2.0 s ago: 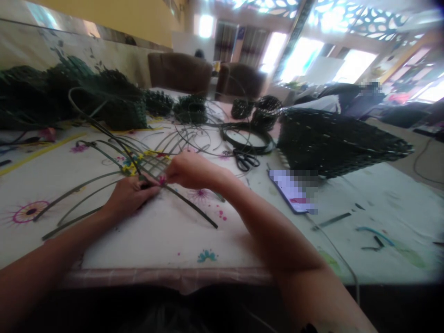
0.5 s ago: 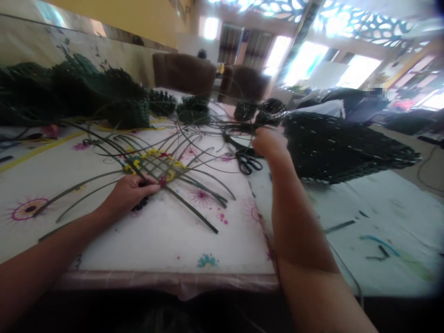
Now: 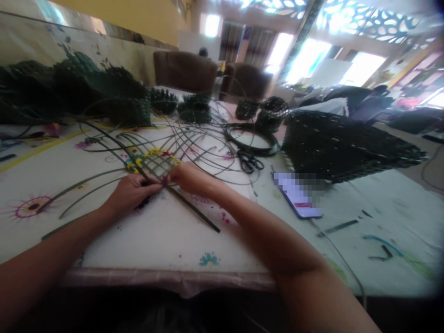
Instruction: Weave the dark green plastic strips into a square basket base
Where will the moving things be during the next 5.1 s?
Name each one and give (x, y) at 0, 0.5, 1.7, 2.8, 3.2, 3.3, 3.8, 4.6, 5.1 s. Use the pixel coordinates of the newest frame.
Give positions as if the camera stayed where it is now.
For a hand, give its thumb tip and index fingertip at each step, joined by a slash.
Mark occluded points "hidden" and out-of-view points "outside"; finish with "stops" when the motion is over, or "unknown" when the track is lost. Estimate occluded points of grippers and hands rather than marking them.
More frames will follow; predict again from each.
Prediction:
left hand: (163, 186)/(160, 189) (163, 186)/(160, 189) (161, 190)/(154, 194) (163, 196)/(149, 195) (165, 193)/(151, 194) (165, 193)/(152, 194) (168, 189)/(160, 190) (168, 187)/(160, 187) (166, 185)/(159, 188)
right hand: (180, 179)/(175, 187) (176, 187)/(162, 189) (170, 188)/(166, 193) (170, 188)/(166, 193) (169, 186)/(173, 190) (167, 185)/(178, 188) (159, 177)/(172, 186) (175, 186)/(171, 188) (171, 185)/(172, 191)

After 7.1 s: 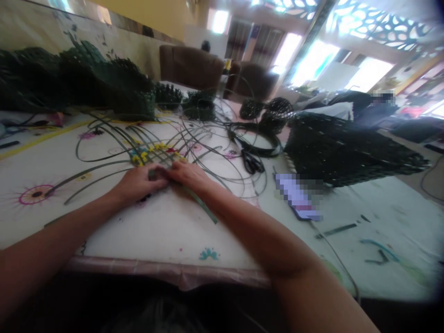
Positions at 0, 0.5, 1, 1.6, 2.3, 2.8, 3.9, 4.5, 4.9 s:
woven green strip base with clips: (160, 160) (160, 159) (158, 159) (158, 160) (155, 165) (155, 164) (155, 170) stops
left hand: (168, 182)/(166, 175) (167, 181)/(168, 177) (166, 181)/(168, 177) (166, 183)/(166, 182) (158, 190)/(161, 183) unknown
right hand: (170, 177)/(168, 179) (173, 176)/(170, 181) (171, 179)/(177, 184) (171, 175)/(173, 180) (166, 180)/(163, 182) (168, 184)/(166, 183) (165, 187)/(162, 186) (164, 186)/(166, 187) (168, 192)/(164, 192)

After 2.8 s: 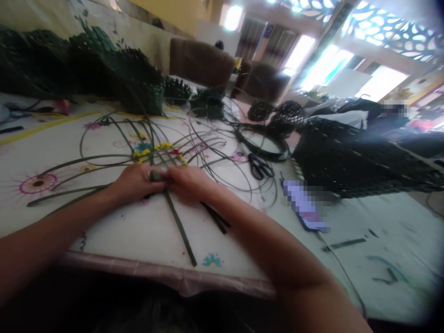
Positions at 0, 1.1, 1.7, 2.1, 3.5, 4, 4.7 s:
right hand: (173, 181)/(171, 181) (169, 184)/(166, 183) (168, 184)/(170, 185) (172, 190)/(168, 189) (165, 182)/(169, 184) (180, 184)/(173, 187) (181, 190)/(169, 196)

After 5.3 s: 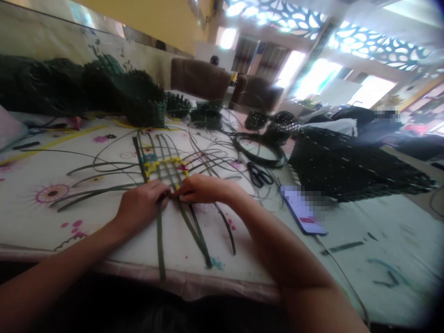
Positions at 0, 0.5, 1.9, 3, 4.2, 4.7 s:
woven green strip base with clips: (166, 176) (166, 174) (167, 174) (168, 174) (168, 173) (168, 167)
left hand: (165, 196)/(167, 195) (166, 196)/(170, 196) (166, 197)/(166, 205) unknown
right hand: (183, 199)/(172, 202) (182, 196)/(176, 204) (174, 188)/(182, 196) (182, 190)/(178, 196) (179, 194)/(175, 195) (178, 189)/(176, 196)

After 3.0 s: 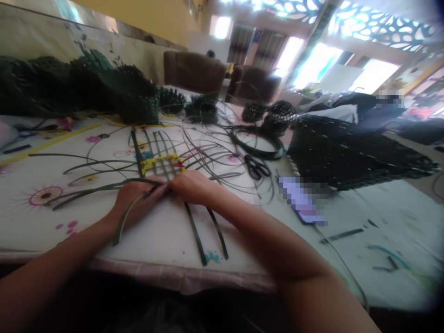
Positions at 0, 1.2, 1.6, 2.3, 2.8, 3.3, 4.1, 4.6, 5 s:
woven green strip base with clips: (163, 171) (163, 170) (162, 163) (162, 162) (165, 166) (168, 165) stops
right hand: (178, 187)/(175, 193) (176, 191)/(172, 191) (173, 185)/(172, 193) (168, 186)/(167, 194) (169, 189)/(166, 187) (169, 187)/(166, 184) (175, 181)/(171, 181) (177, 185)/(172, 187) (182, 181)/(176, 185)

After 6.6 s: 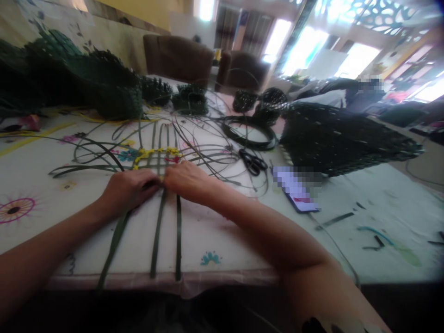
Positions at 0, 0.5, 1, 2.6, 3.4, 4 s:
right hand: (169, 180)/(171, 187) (178, 180)/(174, 184) (178, 178)/(172, 179) (179, 181)/(177, 189) (169, 194)/(162, 190) (168, 191)/(162, 195)

